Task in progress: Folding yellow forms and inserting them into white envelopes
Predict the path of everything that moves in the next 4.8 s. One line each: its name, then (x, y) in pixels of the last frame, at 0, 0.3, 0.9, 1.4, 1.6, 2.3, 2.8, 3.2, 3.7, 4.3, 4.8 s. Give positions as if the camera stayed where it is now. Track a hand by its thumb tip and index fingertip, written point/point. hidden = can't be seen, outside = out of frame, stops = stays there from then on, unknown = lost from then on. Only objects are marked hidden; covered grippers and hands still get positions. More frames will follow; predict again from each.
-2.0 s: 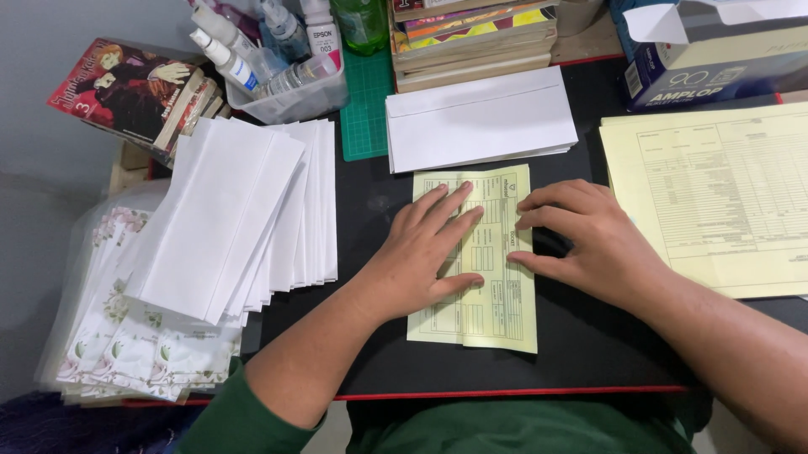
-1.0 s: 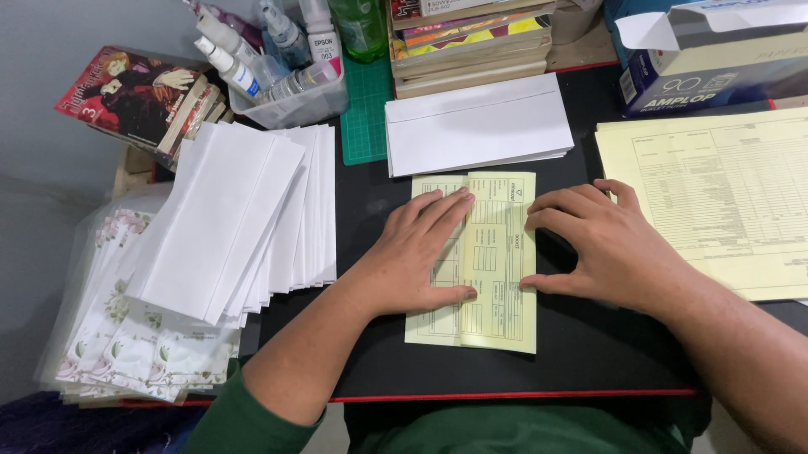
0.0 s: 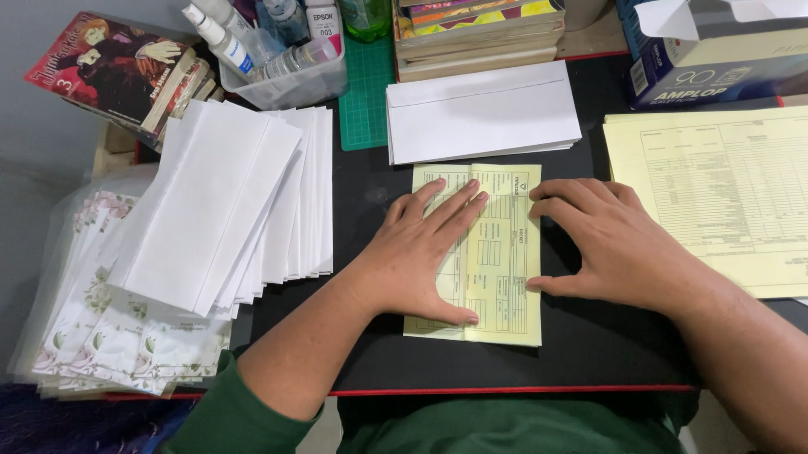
yellow printed form: (475, 255) (476, 254) (478, 253) (481, 253) (479, 253) (478, 249) (571, 176) (482, 269) (492, 268) (512, 264) (511, 264)
left hand: (475, 323)/(485, 196) (474, 328)/(482, 192) (470, 331)/(478, 190) (477, 335)/(480, 192) (472, 333)/(482, 192) (491, 271)/(456, 149) (393, 175)/(394, 181) (443, 207)/(394, 229) (464, 230)/(423, 223) (499, 283)/(507, 236) (507, 285)/(509, 221)
right hand: (528, 289)/(531, 216) (531, 318)/(530, 205) (592, 360)/(532, 294) (571, 320)/(536, 283) (527, 272)/(522, 217) (529, 244)/(555, 155) (587, 232)/(604, 223) (571, 279)/(511, 277) (527, 275)/(519, 254) (562, 232)/(540, 225) (520, 289)/(499, 230)

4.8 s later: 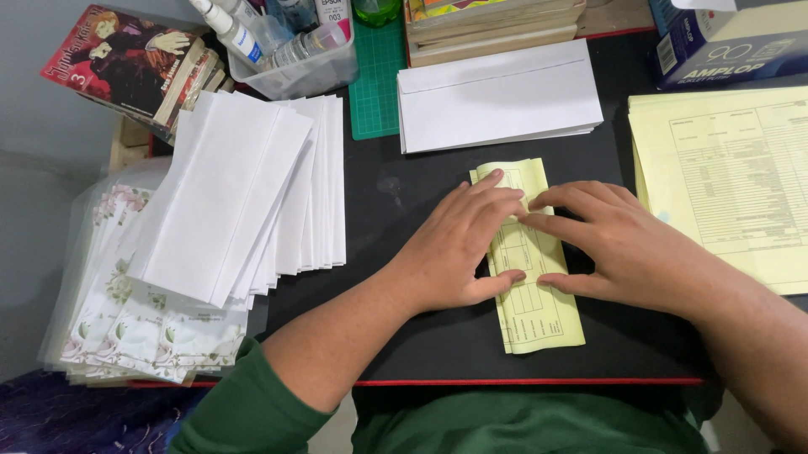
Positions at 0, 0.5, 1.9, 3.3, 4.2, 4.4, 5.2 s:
yellow printed form: (528, 256) (530, 256) (527, 253) (532, 258) (545, 211) (589, 210) (671, 126)
left hand: (524, 278)/(526, 211) (521, 289)/(505, 183) (523, 345)/(497, 177) (516, 252)/(472, 180) (514, 248)/(515, 217) (506, 239)/(501, 226) (438, 149)/(477, 119)
right hand: (537, 282)/(516, 221) (543, 288)/(527, 221) (530, 326)/(502, 300) (547, 246)/(545, 182) (571, 219)/(572, 193) (687, 172)/(638, 158) (696, 124)/(714, 77)

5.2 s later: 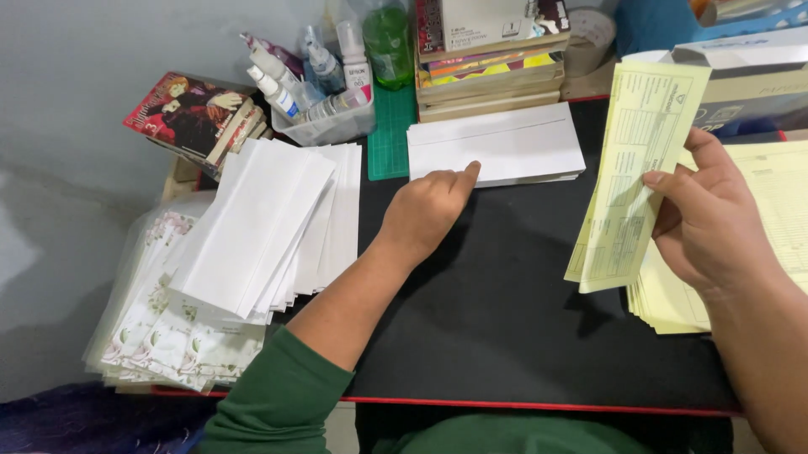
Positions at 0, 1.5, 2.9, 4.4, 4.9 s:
yellow printed form: (631, 174) (603, 179) (543, 181) (536, 250) (538, 260)
white envelope: (495, 144) (489, 325) (502, 308) (515, 316) (519, 322)
left hand: (439, 190)/(471, 165) (471, 292)/(460, 282) (513, 364)/(496, 290) (500, 358)/(536, 290) (503, 365)/(537, 286)
right hand: (650, 173)/(662, 136) (612, 197)/(610, 155) (562, 247)/(576, 168) (581, 283)/(552, 222) (587, 288)/(546, 231)

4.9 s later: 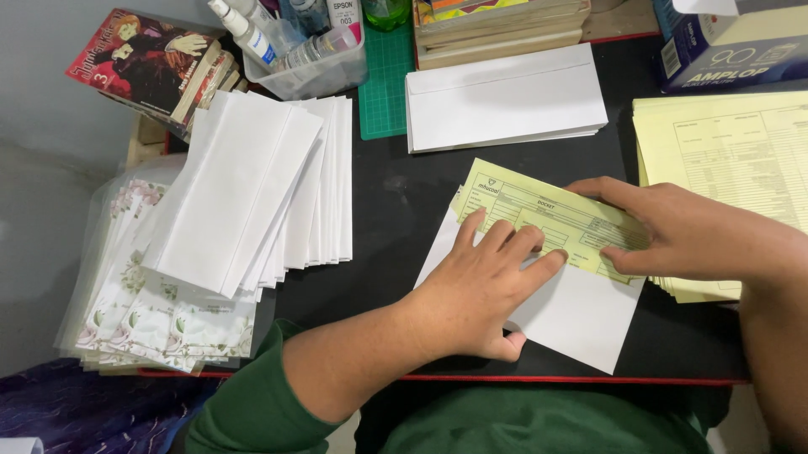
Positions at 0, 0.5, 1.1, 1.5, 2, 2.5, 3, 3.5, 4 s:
yellow printed form: (553, 227) (548, 238) (561, 259) (593, 150) (593, 151) hidden hidden hidden hidden
white envelope: (533, 295) (517, 292) (517, 286) (519, 172) (522, 169) (519, 199) (526, 198) (523, 225) (527, 219)
left hand: (515, 339)/(554, 257) (529, 272)/(530, 265) (537, 259)/(541, 263) (509, 202)/(424, 118) (500, 192)/(497, 147) (507, 203)/(499, 158) (500, 184)/(464, 128) (495, 221)/(496, 128) (504, 191)/(452, 112)
right hand: (608, 257)/(563, 194) (587, 248)/(550, 216) (569, 280)/(534, 261) (583, 231)/(584, 193) (601, 194)/(603, 151) (563, 227)/(560, 190) (629, 178)/(646, 154) (580, 209)/(590, 186) (595, 193)/(568, 202)

